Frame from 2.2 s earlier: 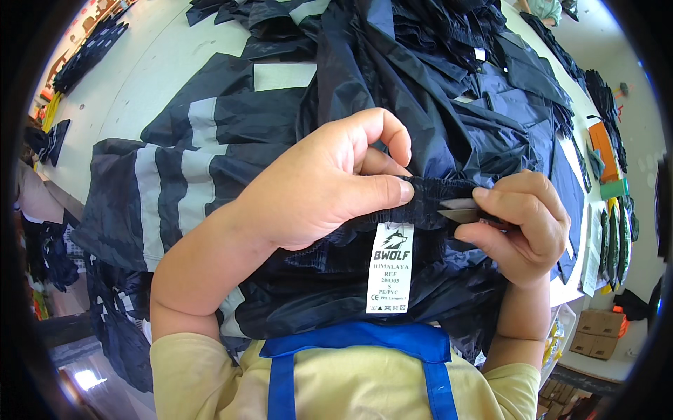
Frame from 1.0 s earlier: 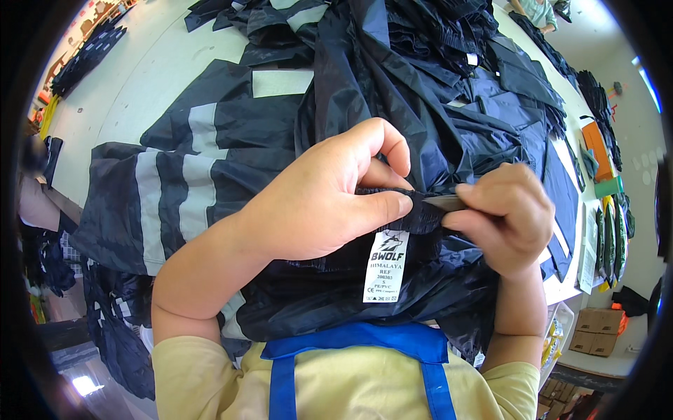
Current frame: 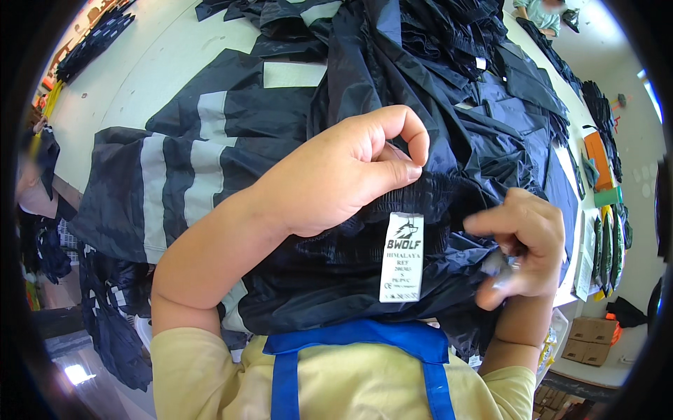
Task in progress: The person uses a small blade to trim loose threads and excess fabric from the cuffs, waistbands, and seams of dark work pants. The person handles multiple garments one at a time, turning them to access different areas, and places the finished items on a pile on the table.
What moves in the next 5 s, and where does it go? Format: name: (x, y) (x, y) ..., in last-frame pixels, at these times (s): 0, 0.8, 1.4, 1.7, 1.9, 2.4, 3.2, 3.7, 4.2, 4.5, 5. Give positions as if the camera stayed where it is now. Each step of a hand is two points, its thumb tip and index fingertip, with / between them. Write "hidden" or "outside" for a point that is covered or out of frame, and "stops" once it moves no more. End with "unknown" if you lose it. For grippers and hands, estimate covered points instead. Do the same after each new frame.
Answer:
metal thread snips: (501, 269) (492, 224) (426, 215) (518, 199) (483, 212) (490, 237) (467, 237) (484, 224) (470, 235) (501, 215) (557, 141)
dark work pants with reflective stripes: (405, 110) (400, 114) (398, 114) (398, 113) (398, 113) (417, 129) (406, 126) (408, 125) (411, 124) (414, 125) (446, 118)
left hand: (426, 176)/(415, 168) (417, 178)/(430, 183) (418, 178)/(434, 183) (424, 206)/(436, 196) (407, 221)/(430, 202) (391, 242)/(388, 247) (400, 246)/(408, 261) (399, 245)/(404, 264) (398, 245)/(409, 265) (416, 246)/(426, 252) (385, 164)/(392, 142)
right hand: (470, 276)/(481, 227) (467, 232)/(491, 200) (440, 228)/(449, 208) (469, 230)/(503, 154) (465, 224)/(474, 195) (465, 267)/(474, 209) (450, 260)/(472, 225) (456, 252)/(477, 219) (455, 253)/(472, 221) (451, 255)/(475, 209) (542, 146)/(535, 145)

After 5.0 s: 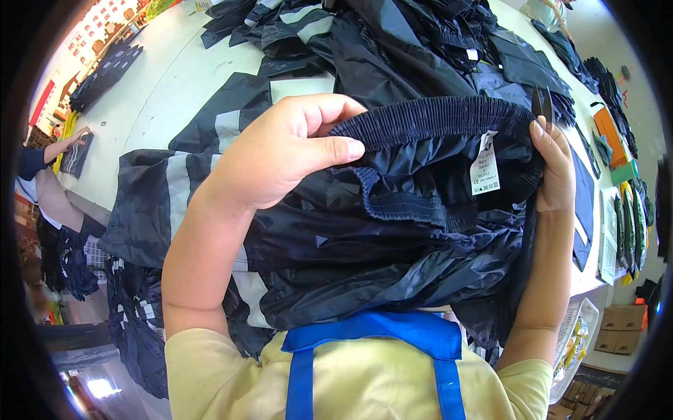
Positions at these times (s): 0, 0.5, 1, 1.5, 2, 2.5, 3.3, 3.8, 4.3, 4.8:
metal thread snips: (543, 110) (566, 140) (532, 206) (561, 219) (509, 301) (448, 343) (531, 236) (542, 235) (509, 225) (600, 179)
dark work pants with reflective stripes: (421, 105) (457, 122) (438, 135) (435, 111) (418, 134) (414, 159) (422, 148) (411, 168) (450, 146) (487, 139)
left hand: (367, 152)/(373, 133) (457, 74)/(475, 89) (381, 101)/(384, 60) (389, 92)/(397, 100) (360, 134)/(368, 106) (347, 149)/(333, 95) (425, 224)/(442, 212) (320, 145)/(306, 105) (450, 78)/(449, 69) (423, 71)/(422, 71)
right hand: (528, 118)/(522, 119) (543, 146)/(549, 102) (518, 204)/(515, 172) (529, 226)/(536, 225) (494, 281)/(489, 278) (460, 323)/(437, 306) (508, 242)/(519, 227) (516, 243)/(528, 232) (505, 234)/(508, 194) (597, 187)/(590, 188)

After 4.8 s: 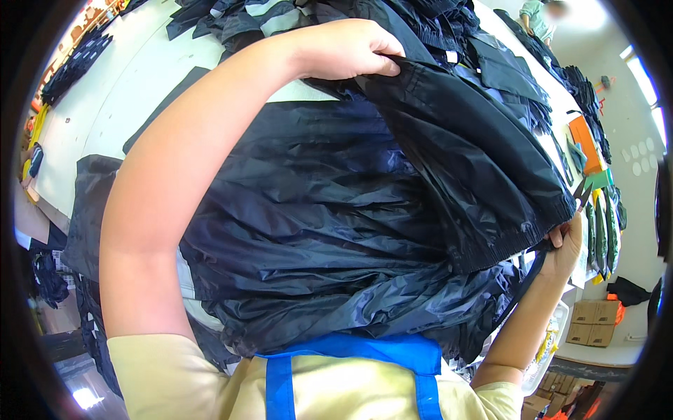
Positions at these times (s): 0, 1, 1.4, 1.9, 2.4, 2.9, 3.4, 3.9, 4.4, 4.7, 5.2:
metal thread snips: (579, 197) (605, 213) (616, 221) (410, 232) (477, 129) (483, 128) (546, 180) (416, 278) (452, 226) (482, 216) (416, 224)
dark work pants with reflective stripes: (463, 152) (450, 142) (453, 205) (419, 266) (381, 275) (398, 280) (398, 291) (363, 287) (383, 299) (378, 305) (375, 310)
left hand: (398, 73)/(396, 73) (314, 44)/(327, 21) (397, 250)/(420, 234) (326, 236)/(337, 225) (285, 172)/(313, 122) (321, 228)/(372, 185) (346, 198)/(360, 185) (320, 202)/(298, 126) (369, 234)/(329, 122) (353, 228)/(308, 117) (353, 235)/(299, 119)
right hand: (576, 205)/(568, 205) (584, 316)/(580, 319) (598, 229)/(588, 202) (397, 246)/(409, 231) (465, 154)/(418, 125) (440, 150)/(437, 138) (493, 163)/(497, 147) (418, 249)/(406, 223) (388, 233)/(400, 200) (460, 230)/(464, 184) (400, 252)/(428, 216)

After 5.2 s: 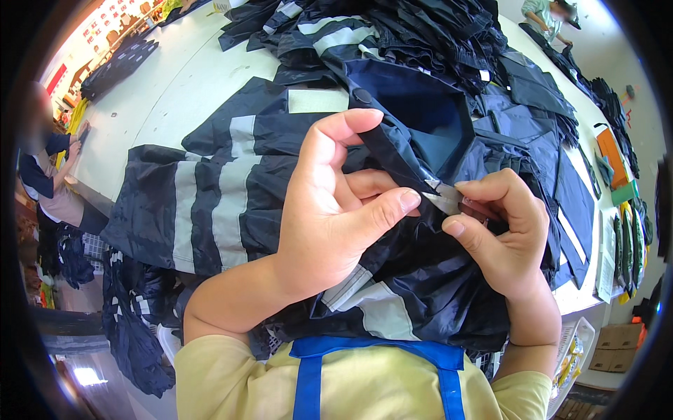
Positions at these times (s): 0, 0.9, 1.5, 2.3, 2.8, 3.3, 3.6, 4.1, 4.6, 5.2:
metal thread snips: (454, 202) (454, 203) (449, 201) (464, 88) (385, 270) (492, 139) (469, 192) (522, 151) (522, 106) (505, 156)
dark work pants with reflective stripes: (426, 257) (420, 259) (421, 259) (389, 233) (403, 198) (427, 244) (401, 239) (403, 254) (401, 257) (399, 261)
left hand: (410, 200)/(371, 117) (411, 214)/(407, 202) (414, 218)/(411, 209) (112, 141)/(117, 123) (400, 72)/(396, 84) (392, 219)/(414, 216) (366, 162)/(392, 153) (372, 176)/(397, 151) (364, 122)/(357, 117) (376, 151)/(378, 68)
right hand: (443, 225)/(463, 196) (438, 225)/(471, 202) (438, 222)/(467, 205) (463, 98)/(454, 105) (404, 260)/(390, 250) (486, 126)/(469, 123) (451, 202)/(448, 183) (492, 174)/(498, 120) (479, 120)/(480, 102) (495, 146)/(485, 88)

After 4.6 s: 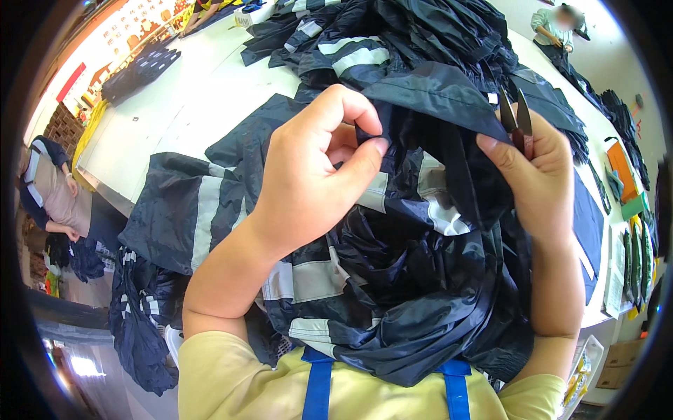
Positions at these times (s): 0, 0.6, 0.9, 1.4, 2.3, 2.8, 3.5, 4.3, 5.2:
metal thread snips: (518, 126) (501, 172) (446, 227) (463, 191) (465, 202) (481, 197) (456, 210) (398, 224) (509, 141)
dark work pants with reflective stripes: (410, 268) (410, 270) (400, 276) (411, 282) (415, 286) (415, 286) (417, 290) (383, 262) (383, 262)
dark work pants with reflective stripes: (357, 65) (357, 65) (357, 65) (357, 65) (357, 65) (357, 65) (357, 65) (357, 65) (392, 58)
left hand: (378, 143)/(372, 138) (388, 168)/(391, 94) (385, 166)/(372, 92) (411, 204)/(397, 116) (416, 219)/(419, 132) (416, 206)/(401, 124) (415, 206)/(402, 131) (130, 116)/(127, 103) (313, 80)/(336, 68)
right hand: (480, 141)/(481, 124) (493, 164)/(481, 112) (468, 230)/(462, 208) (449, 210)/(467, 180) (450, 222)/(470, 194) (462, 216)/(486, 187) (444, 242)/(466, 211) (395, 236)/(377, 191) (493, 143)/(480, 116)

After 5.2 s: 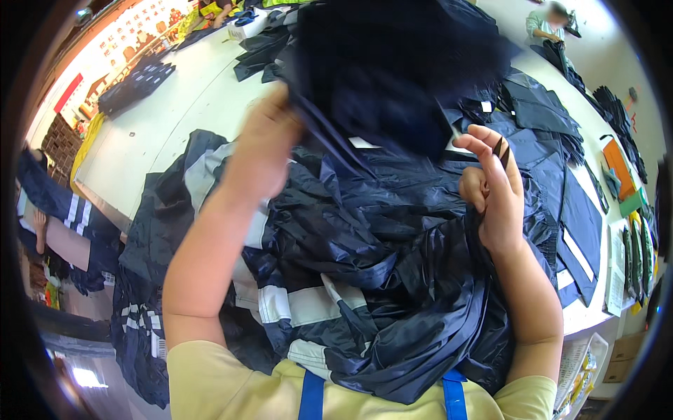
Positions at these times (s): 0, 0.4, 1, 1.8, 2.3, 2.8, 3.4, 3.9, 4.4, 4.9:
metal thread snips: (501, 155) (521, 169) (544, 232) (456, 222) (451, 227) (445, 225) (517, 218) (469, 194) (460, 150) (474, 180)
dark work pants with reflective stripes: (379, 79) (405, 153) (397, 151) (382, 147) (382, 148) (382, 151) (384, 154) (328, 130) (369, 143) (366, 136)
left hand: (300, 105)/(323, 91) (363, 179)/(372, 155) (392, 191)/(393, 176) (412, 226)/(400, 179) (424, 237)/(412, 192) (425, 241)/(408, 203) (383, 230)/(368, 177) (143, 214)/(131, 160) (356, 229)/(353, 181) (413, 178)/(411, 178)
right hand: (484, 159)/(471, 131) (488, 168)/(482, 151) (506, 194)/(513, 170) (440, 240)/(461, 213) (438, 244)/(461, 214) (432, 243)/(454, 218) (473, 214)/(494, 182) (456, 199)/(453, 180) (443, 167)/(428, 146) (444, 195)/(454, 152)

